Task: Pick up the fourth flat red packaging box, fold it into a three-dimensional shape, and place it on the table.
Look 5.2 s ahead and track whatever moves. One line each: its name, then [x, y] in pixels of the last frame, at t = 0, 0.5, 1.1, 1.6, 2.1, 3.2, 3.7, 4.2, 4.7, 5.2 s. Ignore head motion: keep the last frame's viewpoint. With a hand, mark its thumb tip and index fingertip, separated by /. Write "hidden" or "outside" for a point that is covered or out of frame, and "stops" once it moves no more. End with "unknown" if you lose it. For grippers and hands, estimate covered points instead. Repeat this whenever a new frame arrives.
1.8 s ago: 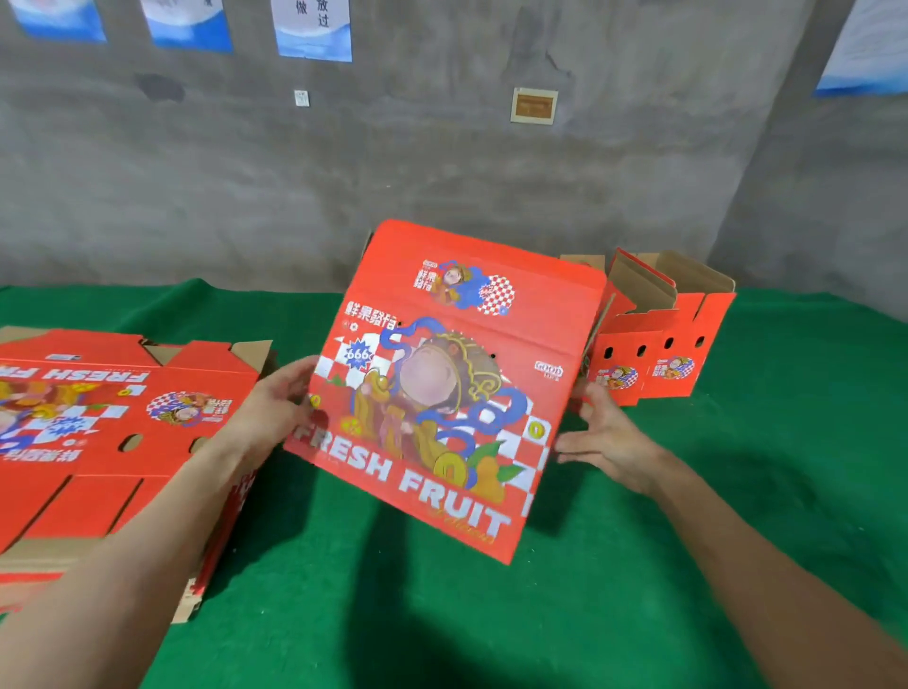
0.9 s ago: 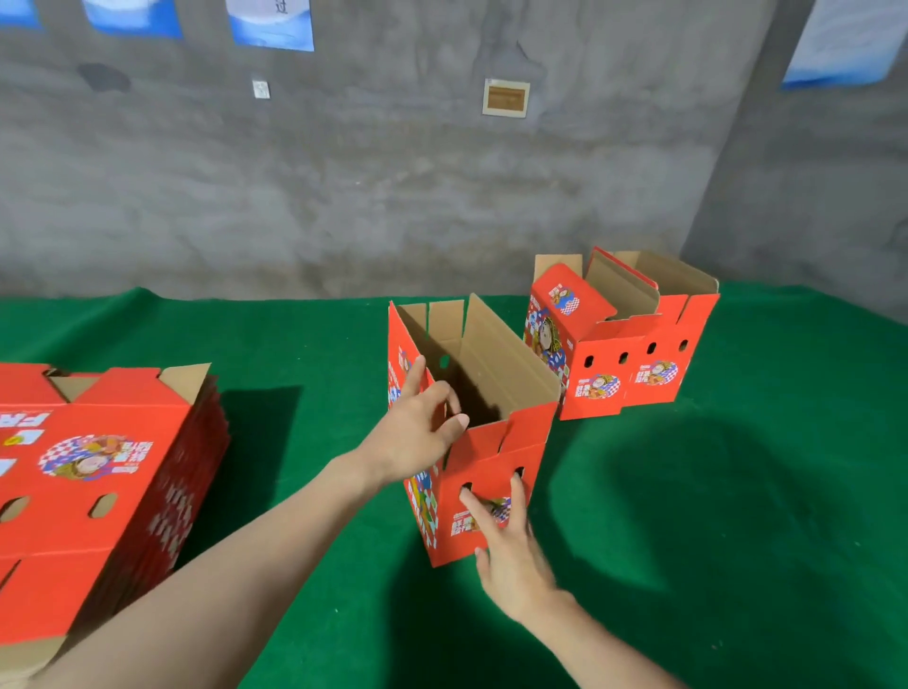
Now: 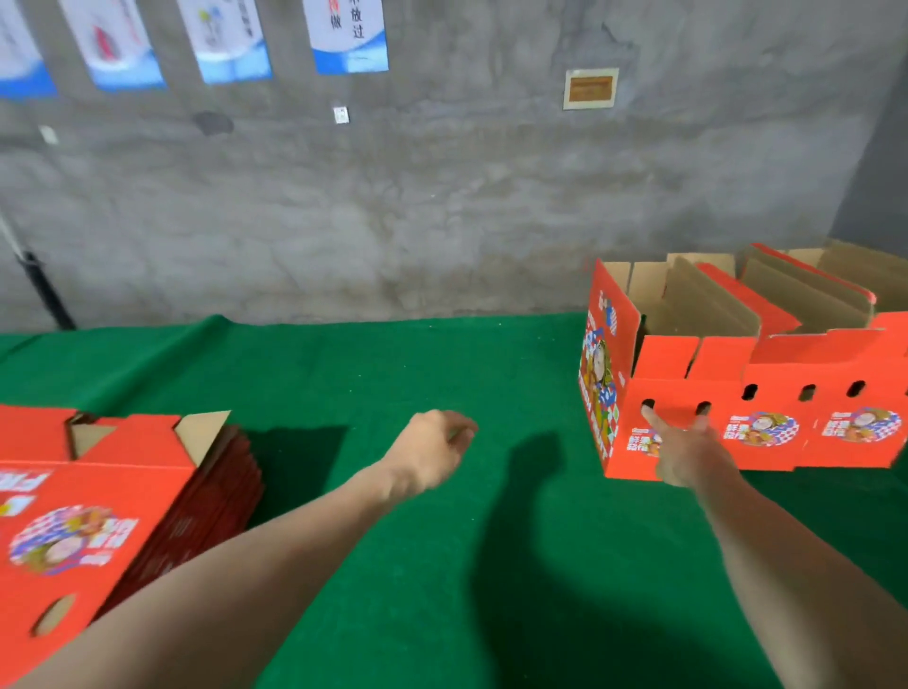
red fruit packaging box: [64, 519] [64, 519] outside [224, 463] [328, 598] outside outside outside outside outside
left hand: [464, 427]/[473, 424] [173, 489]/[176, 465] [7, 666]/[30, 610] [104, 598]/[132, 519] [10, 511]/[73, 567] outside/[70, 617] [75, 643]/[80, 619] [148, 577]/[155, 589] [126, 623]/[157, 567] [192, 681]/[100, 517]
right hand: [670, 462]/[657, 399] [327, 514]/[317, 467] [216, 605]/[238, 619] [335, 475]/[342, 440] outside/[155, 633] outside/[601, 616] unknown

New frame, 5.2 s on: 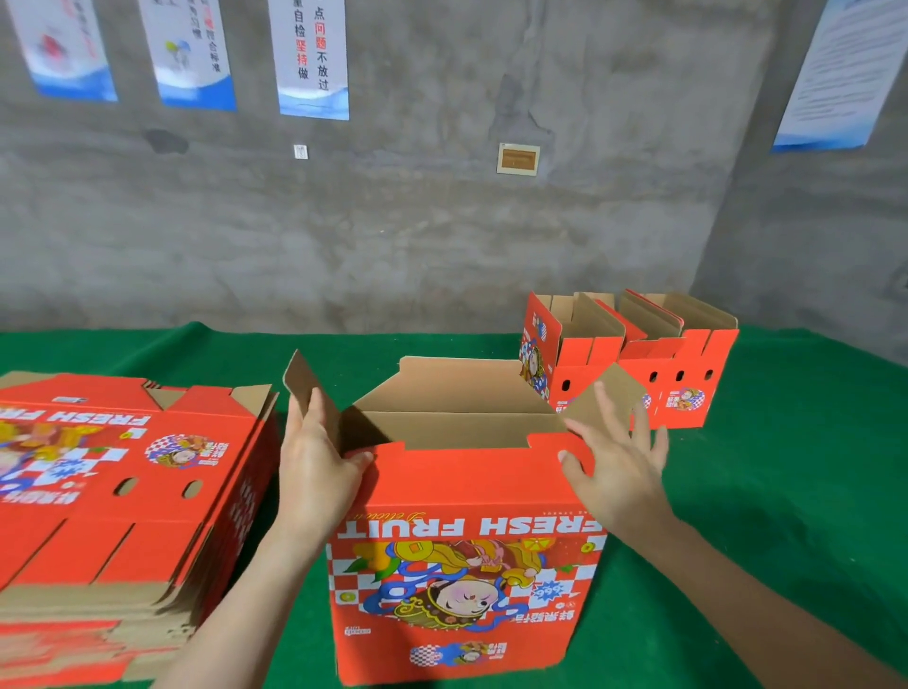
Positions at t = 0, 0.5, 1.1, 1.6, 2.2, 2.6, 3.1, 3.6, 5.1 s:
red fruit packaging box: [465, 526] [465, 519] [472, 513] [471, 511] [473, 530] [471, 532] [472, 531] [469, 518] [524, 420]
left hand: [367, 454]/[324, 383] [364, 460]/[329, 379] [393, 438]/[397, 385] [391, 438]/[395, 385] [404, 421]/[401, 439] [421, 461]/[399, 403] [413, 437]/[398, 400] [352, 420]/[358, 419] [483, 421]/[493, 405]
right hand: [563, 449]/[563, 414] [468, 443]/[479, 397] [488, 435]/[501, 388] [545, 444]/[531, 425] [555, 439]/[554, 451] [503, 448]/[513, 398] [514, 420]/[515, 405] [564, 505]/[556, 513] [516, 544]/[492, 473]

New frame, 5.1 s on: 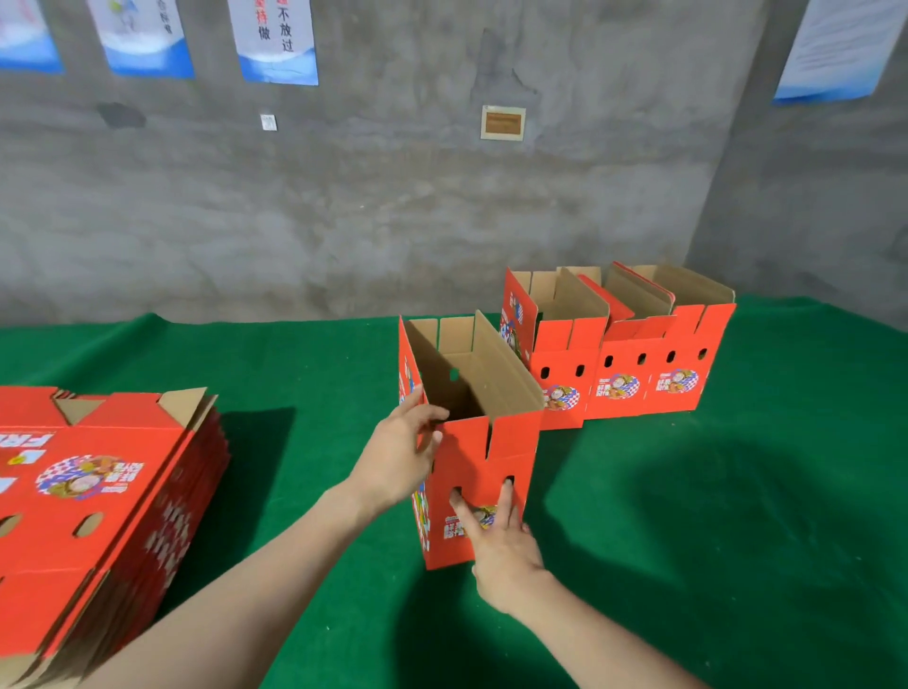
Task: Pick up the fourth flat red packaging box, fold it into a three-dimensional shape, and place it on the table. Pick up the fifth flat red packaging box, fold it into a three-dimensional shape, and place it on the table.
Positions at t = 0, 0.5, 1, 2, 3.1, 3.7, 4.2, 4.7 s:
red fruit packaging box: [468, 440] [491, 353] [524, 335] [492, 343] stops
red fruit packaging box: [57, 504] [57, 504] [57, 504] outside [371, 380] [412, 486] [437, 505] [426, 482]
left hand: [433, 431]/[447, 410] [369, 393]/[358, 358] [317, 420]/[293, 388] [100, 552]/[82, 516] [220, 331]/[257, 359] [216, 441]/[252, 459] [243, 463]/[259, 412] [228, 440]/[243, 438]
right hand: [482, 563]/[453, 483] [492, 442]/[468, 387] [535, 400]/[507, 357] [192, 507]/[207, 475] [199, 465]/[225, 369] [469, 412]/[499, 384] [493, 381]/[504, 410] [513, 392]/[511, 389]

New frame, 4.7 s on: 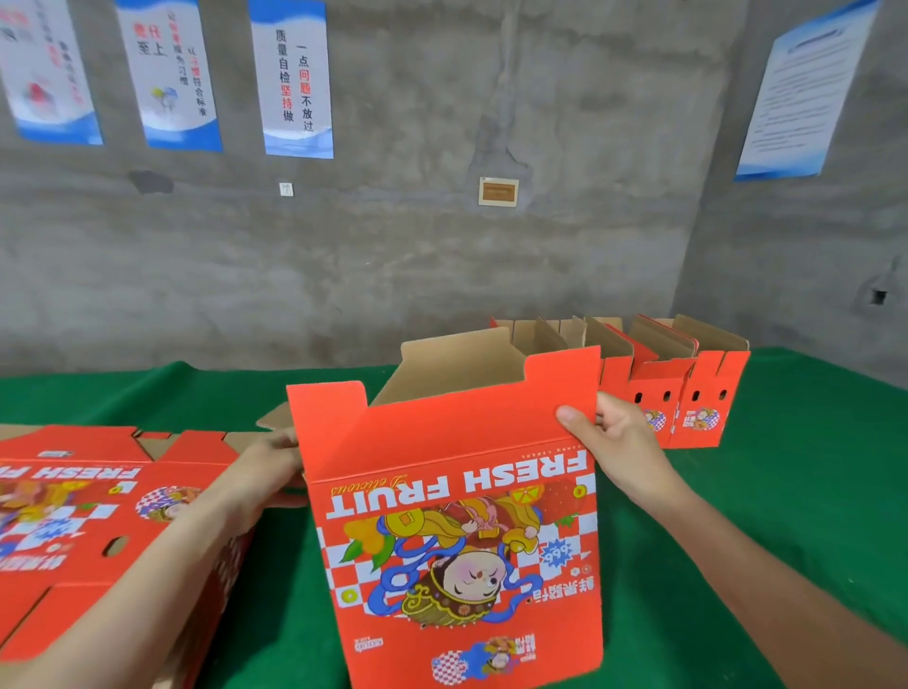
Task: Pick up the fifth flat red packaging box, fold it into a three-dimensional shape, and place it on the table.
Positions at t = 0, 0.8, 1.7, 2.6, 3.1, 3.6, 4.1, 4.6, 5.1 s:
red fruit packaging box: [457, 511] [468, 565] [460, 564] [456, 551] [459, 556] [458, 562] [462, 567] [459, 577] [453, 464]
left hand: [323, 458]/[335, 456] [332, 473]/[303, 462] [379, 521]/[314, 436] [385, 477]/[395, 425] [382, 477]/[386, 443] [412, 483]/[379, 437] [411, 480]/[380, 443] [367, 452]/[328, 454] [308, 492]/[320, 450]
right hand: [559, 413]/[553, 413] [565, 470]/[579, 508] [480, 471]/[491, 440] [542, 452]/[537, 397] [539, 488]/[534, 496] [515, 469]/[517, 431] [511, 470]/[513, 432] [559, 513]/[555, 551] [541, 515]/[545, 465]

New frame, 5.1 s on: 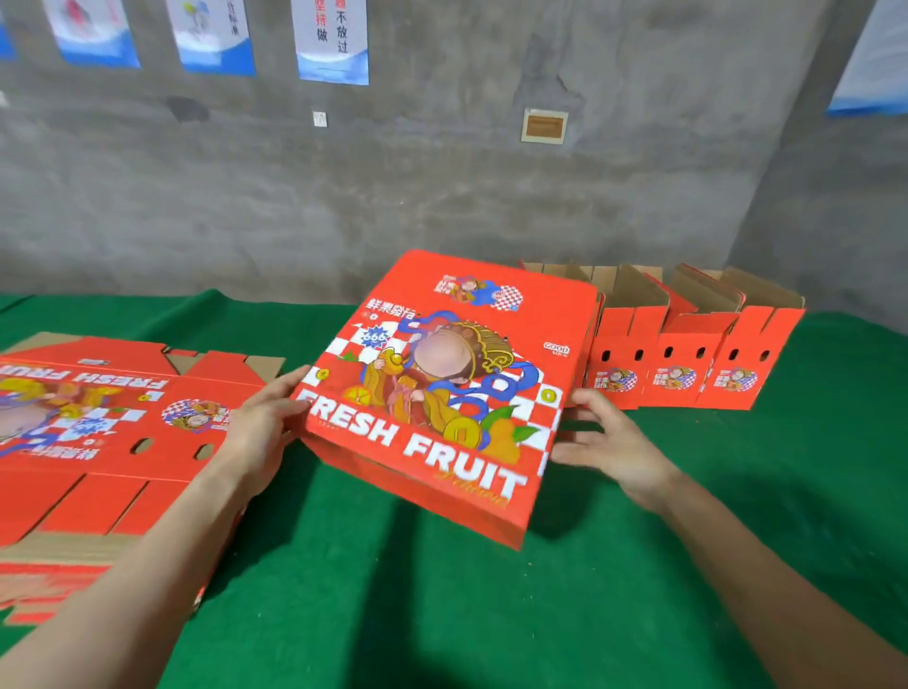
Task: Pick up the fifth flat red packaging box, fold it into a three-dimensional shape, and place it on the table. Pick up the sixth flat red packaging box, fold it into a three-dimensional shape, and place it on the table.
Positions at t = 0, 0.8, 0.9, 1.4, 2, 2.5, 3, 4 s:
red fruit packaging box: [447, 391] [464, 419] [464, 410] [465, 338] [512, 318] [536, 312] [529, 307] [529, 307]
red fruit packaging box: [99, 433] [99, 433] [99, 433] [99, 433] [99, 433] [99, 433] [99, 433] [345, 358]
left hand: [310, 410]/[323, 371] [448, 395]/[453, 395] [441, 391]/[446, 394] [432, 329]/[422, 317] [446, 343]/[442, 336] [432, 349]/[425, 346] [193, 402]/[163, 380] [347, 407]/[345, 371]
right hand: [539, 451]/[549, 404] [495, 544]/[457, 493] [494, 535]/[454, 480] [481, 459]/[445, 410] [523, 386]/[494, 348] [505, 353]/[518, 343] [380, 412]/[383, 398] [411, 341]/[410, 330]

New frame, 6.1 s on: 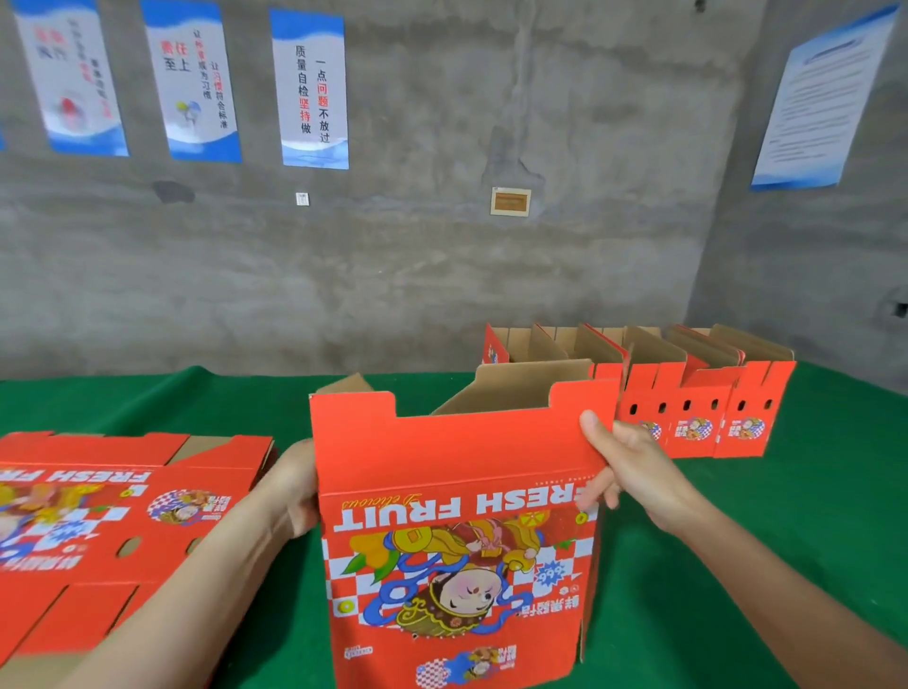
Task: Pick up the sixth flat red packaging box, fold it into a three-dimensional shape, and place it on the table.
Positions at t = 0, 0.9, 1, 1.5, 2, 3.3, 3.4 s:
red fruit packaging box: [461, 533] [469, 569] [470, 567] [468, 560] [462, 563] [455, 583] [453, 584]
left hand: [356, 456]/[373, 464] [360, 504]/[336, 447] [360, 504]/[338, 447] [354, 511]/[363, 431] [376, 453]/[391, 431] [417, 492]/[401, 475] [419, 492]/[400, 457]
right hand: [581, 417]/[558, 431] [560, 495]/[589, 451] [568, 485]/[574, 430] [480, 488]/[487, 437] [520, 463]/[507, 443] [541, 472]/[540, 487] [528, 467]/[527, 459]

